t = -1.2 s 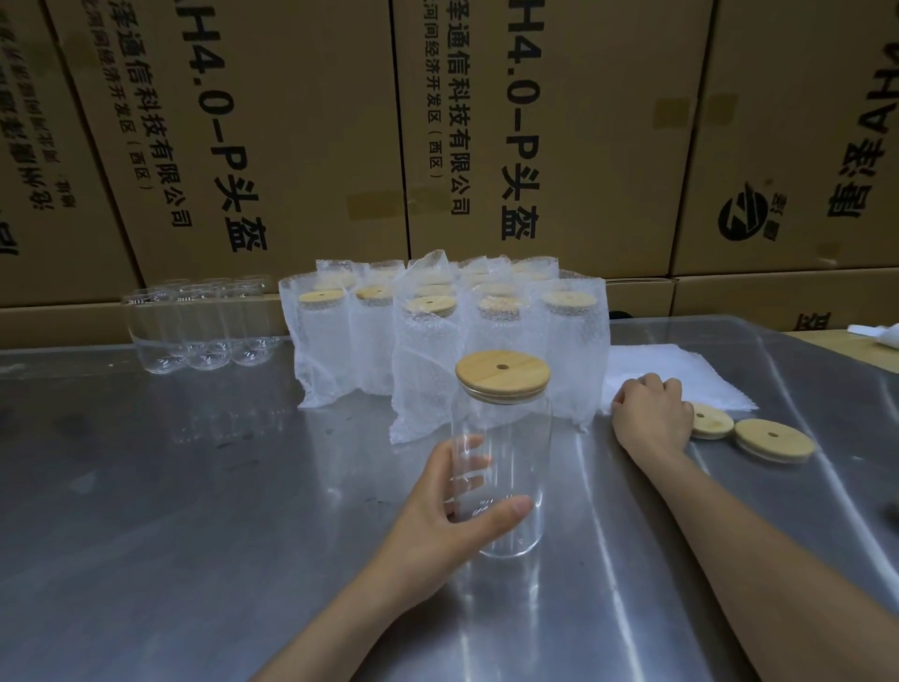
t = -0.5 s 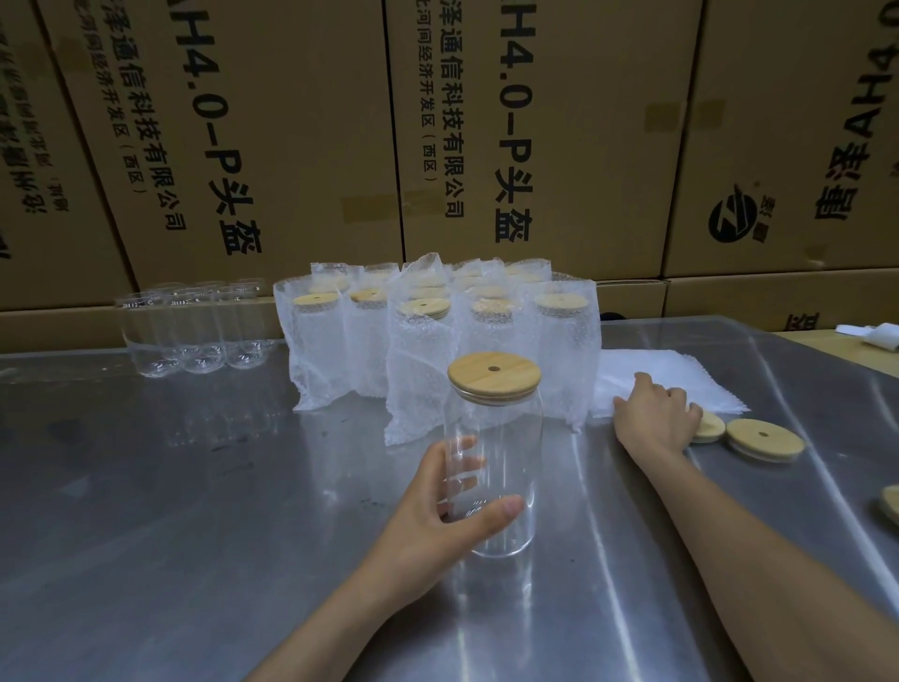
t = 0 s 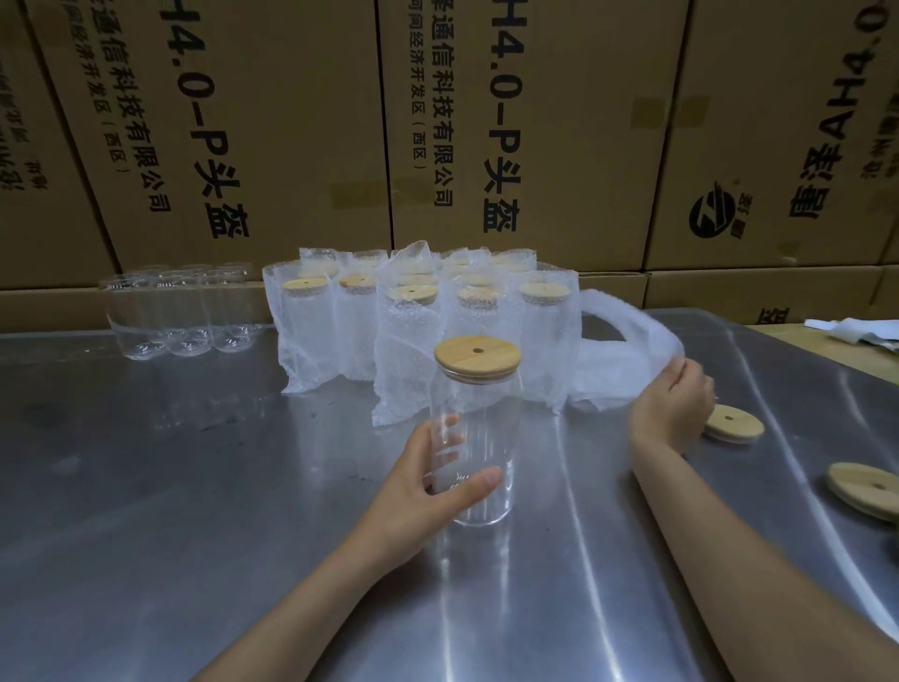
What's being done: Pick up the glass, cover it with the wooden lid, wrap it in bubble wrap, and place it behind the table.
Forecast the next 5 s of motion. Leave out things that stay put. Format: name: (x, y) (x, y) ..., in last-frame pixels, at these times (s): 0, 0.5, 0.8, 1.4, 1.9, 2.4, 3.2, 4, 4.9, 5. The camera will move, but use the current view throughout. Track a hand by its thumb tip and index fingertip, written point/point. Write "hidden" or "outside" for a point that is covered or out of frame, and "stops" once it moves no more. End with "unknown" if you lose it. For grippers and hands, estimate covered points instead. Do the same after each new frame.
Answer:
clear glass with wooden lid: (476, 433) (473, 440) (473, 440) (472, 439) (489, 432) (508, 428) (460, 427) (431, 448) (426, 441) (425, 431)
bubble wrap bag: (627, 345) (535, 217) (400, 247) (319, 401) (319, 471) (359, 458) (351, 486) (372, 466) (419, 442) (421, 438)
left hand: (498, 483)/(466, 415) (424, 411)/(392, 355) (393, 391)/(355, 335) (364, 427)/(345, 432) (381, 443)/(349, 480) (386, 514)/(377, 486) (373, 443)/(363, 463) (447, 425)/(444, 415) (378, 395)/(378, 392) (371, 390)/(376, 393)
right hand: (687, 359)/(676, 367) (631, 224)/(602, 250) (499, 245)/(471, 259) (452, 344)/(480, 327) (477, 368)/(508, 326) (508, 350)/(542, 330) (519, 362)/(504, 383) (487, 401)/(457, 411) (501, 375)/(468, 385) (528, 358)/(508, 365)

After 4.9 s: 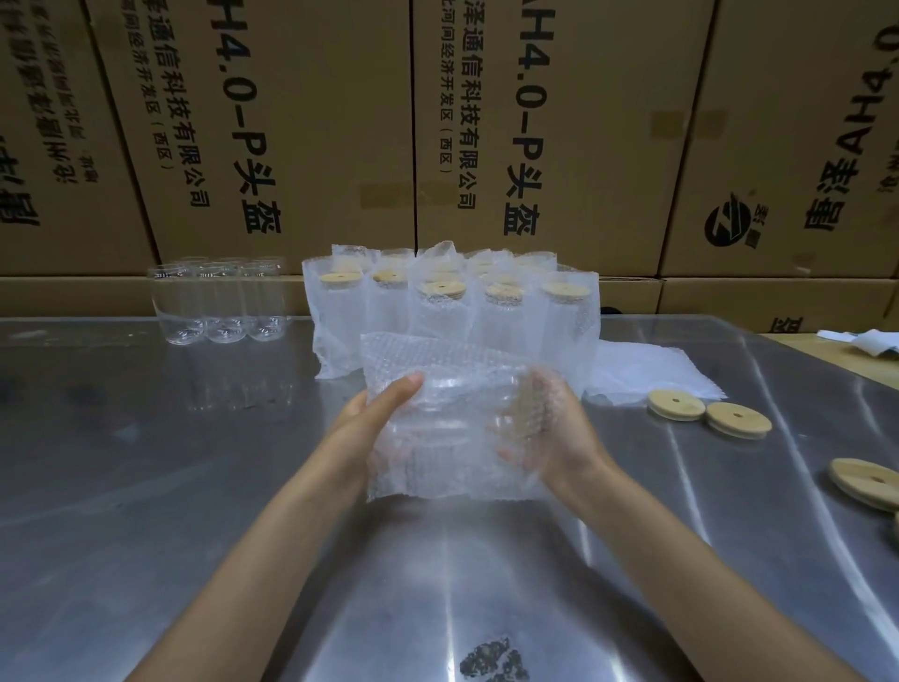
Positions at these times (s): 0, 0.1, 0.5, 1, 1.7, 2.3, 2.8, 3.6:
clear glass with wooden lid: (461, 418) (460, 409) (461, 372) (515, 399) (483, 439) (444, 422) (445, 431) (349, 348)
bubble wrap bag: (454, 419) (456, 416) (456, 384) (501, 411) (485, 443) (444, 428) (445, 436) (347, 350)
left hand: (423, 374)/(413, 376) (415, 370)/(412, 376) (402, 366)/(438, 383) (489, 415)/(478, 396) (521, 456)/(505, 368) (488, 406)/(460, 341) (466, 497)/(476, 424) (391, 361)/(327, 349)
right hand: (529, 363)/(499, 370) (554, 347)/(534, 355) (414, 426)/(402, 417) (567, 329)/(527, 329) (464, 399)/(474, 344) (412, 468)/(449, 357) (431, 471)/(447, 383) (523, 366)/(602, 343)

